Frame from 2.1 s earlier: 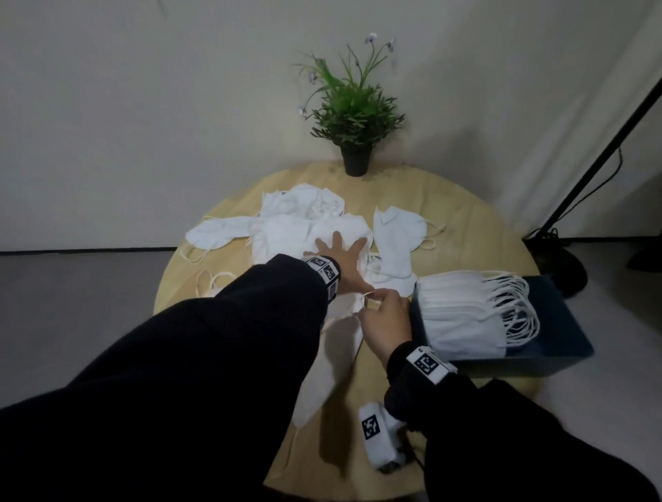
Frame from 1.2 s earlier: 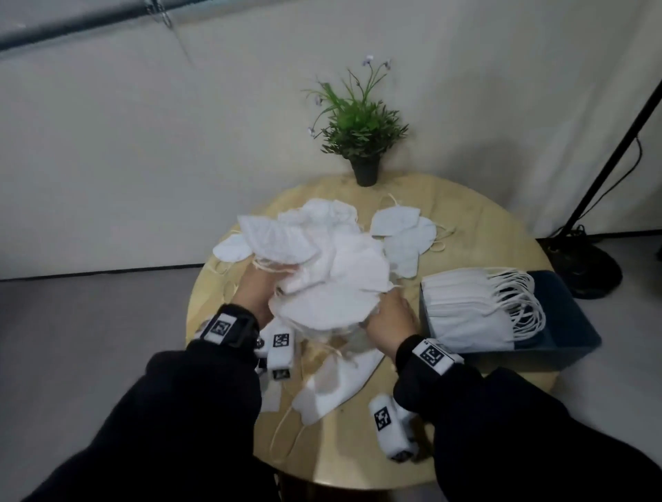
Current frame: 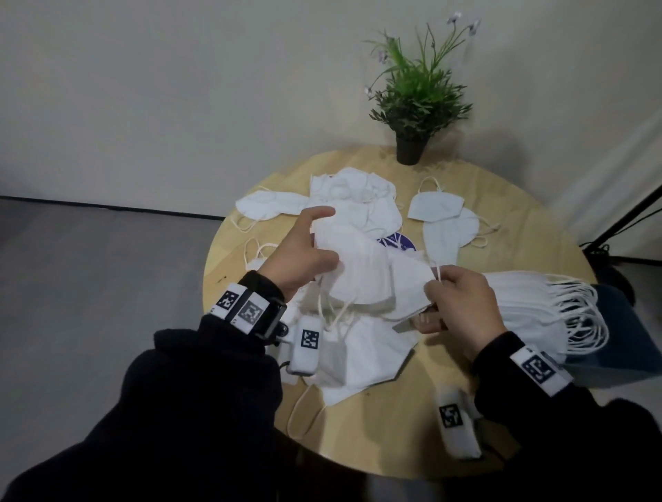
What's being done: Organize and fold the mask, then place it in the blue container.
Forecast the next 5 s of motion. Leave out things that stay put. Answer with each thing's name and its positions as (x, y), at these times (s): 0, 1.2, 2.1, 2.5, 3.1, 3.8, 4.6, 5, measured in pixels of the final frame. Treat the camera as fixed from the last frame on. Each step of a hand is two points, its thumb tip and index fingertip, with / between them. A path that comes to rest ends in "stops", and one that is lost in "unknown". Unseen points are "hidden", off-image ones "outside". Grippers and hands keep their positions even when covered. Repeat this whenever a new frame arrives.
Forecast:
white folded mask: (357, 264) (352, 255) (429, 291) (565, 319) (544, 320) (524, 343) hidden hidden
white folded mask: hidden hidden hidden hidden hidden hidden (304, 234) (394, 299)
white folded mask: hidden hidden hidden hidden hidden (385, 307) (401, 290) (398, 318)
left hand: (332, 260)/(336, 219) (334, 229)/(339, 218) (388, 277)/(393, 269) (520, 317)/(520, 307) (502, 321)/(498, 313) (343, 315)/(336, 281) (292, 243)/(285, 236) (393, 284)/(384, 281)
right hand: (432, 287)/(425, 289) (438, 248)/(422, 285) (514, 264)/(526, 278) (640, 299)/(643, 286) (599, 311)/(595, 301) (382, 333)/(387, 317) (416, 291)/(421, 274) (428, 265)/(419, 272)

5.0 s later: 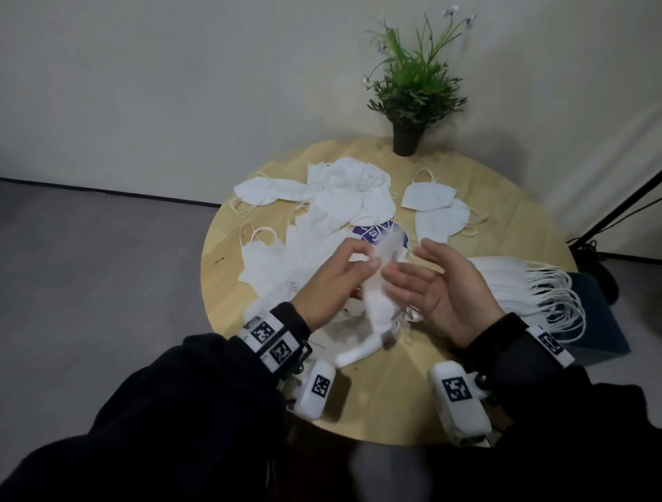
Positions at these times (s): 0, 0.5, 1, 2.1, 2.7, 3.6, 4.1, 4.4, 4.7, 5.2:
white folded mask: (383, 277) (363, 260) (359, 259) (424, 285) (541, 307) hidden hidden hidden hidden hidden
white folded mask: (386, 295) (366, 267) (360, 267) (427, 285) (544, 308) hidden hidden hidden hidden hidden
white folded mask: hidden hidden hidden hidden hidden hidden (342, 287) (353, 260) (347, 279) (357, 299)
left hand: (381, 261)/(373, 260) (350, 261)/(359, 247) (337, 270)/(349, 243) (400, 248)/(433, 236) (500, 280)/(508, 270) (346, 288)/(352, 277) (327, 295)/(326, 286) (321, 250)/(320, 251) (304, 253)/(307, 241) (331, 275)/(344, 249)
right hand: (415, 245)/(407, 253) (380, 269)/(374, 275) (408, 255)/(421, 266) (453, 279)/(455, 291) (614, 284)/(611, 271) (441, 310)/(441, 306) (346, 327)/(357, 298) (377, 305)/(389, 268) (389, 290)/(382, 270) (367, 282)/(365, 269)

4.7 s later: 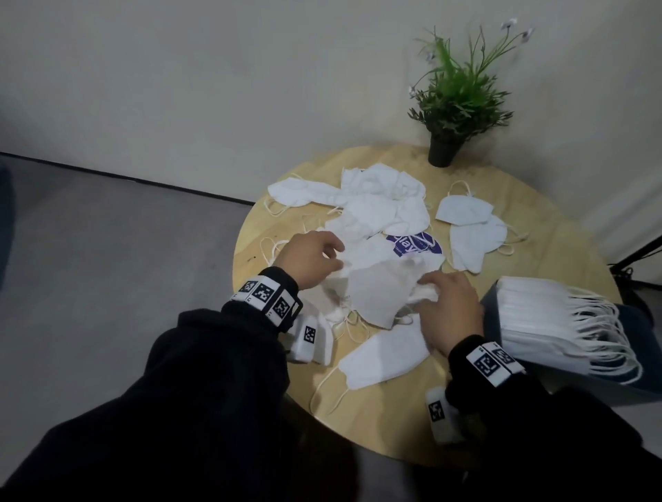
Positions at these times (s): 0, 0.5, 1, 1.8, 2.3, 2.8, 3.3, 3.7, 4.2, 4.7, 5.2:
white folded mask: (381, 290) (391, 312) hidden hidden hidden hidden hidden hidden hidden hidden hidden
white folded mask: hidden hidden (426, 272) (451, 260) (442, 266) (442, 290) (408, 281) (413, 298) (570, 331) (574, 348) (554, 345)
white folded mask: hidden (409, 216) (409, 216) (419, 216) (422, 188) (429, 281) (399, 274) (406, 293) (557, 326) (566, 348) (550, 347)
left hand: (340, 260)/(343, 248) (366, 284)/(379, 258) (389, 232)/(387, 190) (414, 235)/(418, 229) (404, 182)/(402, 192) (435, 286)/(432, 232) (399, 264)/(400, 218) (390, 282)/(409, 218) (533, 302)/(549, 289) (528, 337)/(549, 323) (527, 328)/(532, 324)
right hand: (424, 305)/(418, 284) (403, 295)/(401, 282) (409, 290)/(409, 280) (461, 255)/(462, 260) (456, 270)/(452, 270) (448, 289)/(436, 283) (429, 287)/(436, 275) (475, 282)/(494, 298) (630, 313)/(637, 318) (634, 360)/(626, 349) (581, 342)/(565, 337)

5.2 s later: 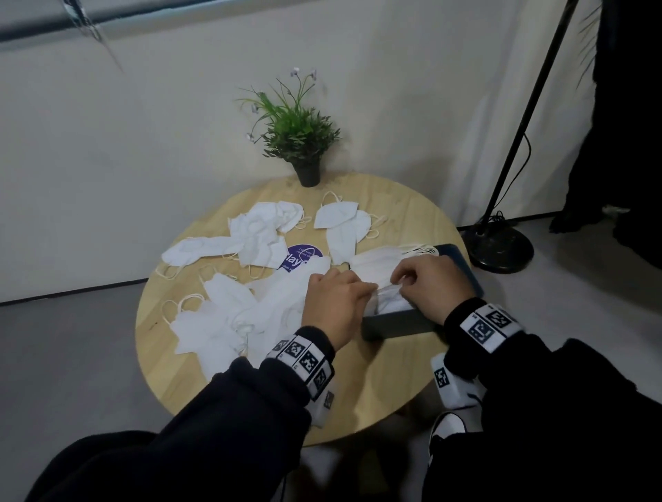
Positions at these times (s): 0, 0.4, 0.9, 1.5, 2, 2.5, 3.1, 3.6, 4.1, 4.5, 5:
white folded mask: (335, 214) (335, 214) (325, 231) (322, 236) (304, 235) (256, 300) (283, 319) (287, 326) (285, 322) (272, 330) (284, 323)
white folded mask: (356, 226) (356, 226) (356, 226) (351, 225) (348, 175) (322, 271) (276, 318) (282, 326) (279, 319) (265, 328) (282, 323)
left hand: (369, 290)/(376, 286) (321, 231)/(324, 217) (316, 229)/(319, 232) (299, 248)/(303, 250) (286, 236)/(275, 238) (235, 280)/(230, 273) (266, 292)/(272, 267) (263, 295)/(277, 276) (262, 287)/(276, 272) (254, 299)/(268, 283) (261, 297)/(275, 277)
right hand: (406, 285)/(393, 286) (370, 247)/(368, 250) (386, 208)/(385, 209) (356, 231)/(368, 223) (362, 178)/(365, 176) (335, 279)/(331, 270) (314, 291)/(310, 306) (318, 315)/(325, 326) (302, 320)/(305, 313) (321, 298)/(316, 308) (310, 328)/(321, 322)

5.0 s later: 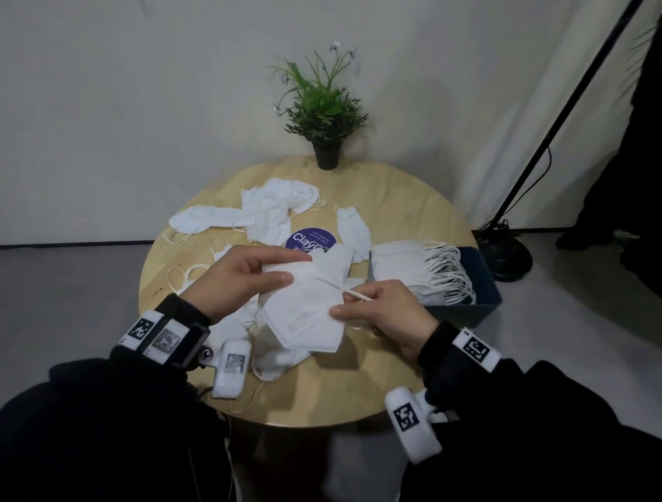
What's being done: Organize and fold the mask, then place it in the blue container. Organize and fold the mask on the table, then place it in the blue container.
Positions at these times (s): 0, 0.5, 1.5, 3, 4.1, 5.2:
white folded mask: (303, 305) (308, 311) (425, 283) (402, 297) hidden hidden
white folded mask: (306, 305) (312, 311) (427, 281) (403, 293) hidden hidden
left hand: (287, 277)/(304, 259) (291, 277)/(311, 263) (400, 258)/(401, 253) (369, 271)/(373, 269) (426, 309)/(411, 241) (281, 230)/(272, 213)
right hand: (334, 314)/(345, 309) (355, 294)/(360, 299) (477, 269)/(478, 265) (428, 241)/(422, 254) (433, 238)/(414, 260) (310, 250)/(310, 257)

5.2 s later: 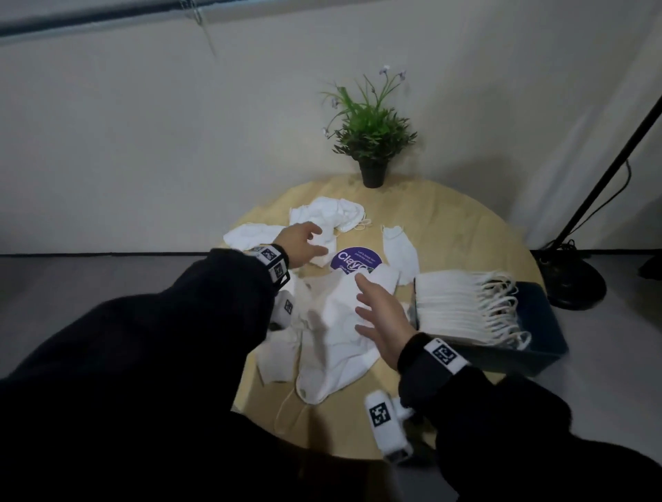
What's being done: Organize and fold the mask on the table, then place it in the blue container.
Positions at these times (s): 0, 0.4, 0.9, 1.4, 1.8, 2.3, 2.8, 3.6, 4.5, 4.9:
white folded mask: (339, 213) (344, 210) (346, 220) (333, 197) (323, 279) (356, 263) (356, 275) (343, 276) (326, 295) (351, 310)
white folded mask: hidden hidden hidden (322, 269) (300, 281) (302, 277) (275, 236) (339, 274) (325, 294) (348, 310)
left hand: (327, 251)/(319, 233) (352, 219)/(334, 187) (350, 232)/(354, 214) (316, 247)/(315, 233) (310, 268)/(303, 260) (286, 286)/(284, 280) (258, 223)/(260, 228) (326, 276)/(324, 256) (316, 273)/(321, 264) (324, 295)/(333, 286)
right hand: (358, 274)/(356, 280) (362, 278)/(367, 276) (359, 275)/(363, 275) (365, 256)/(372, 259) (338, 291)/(353, 290) (363, 266)/(371, 284) (372, 282)/(369, 270) (362, 268)/(352, 270) (341, 312)/(346, 300) (408, 281)/(426, 293)

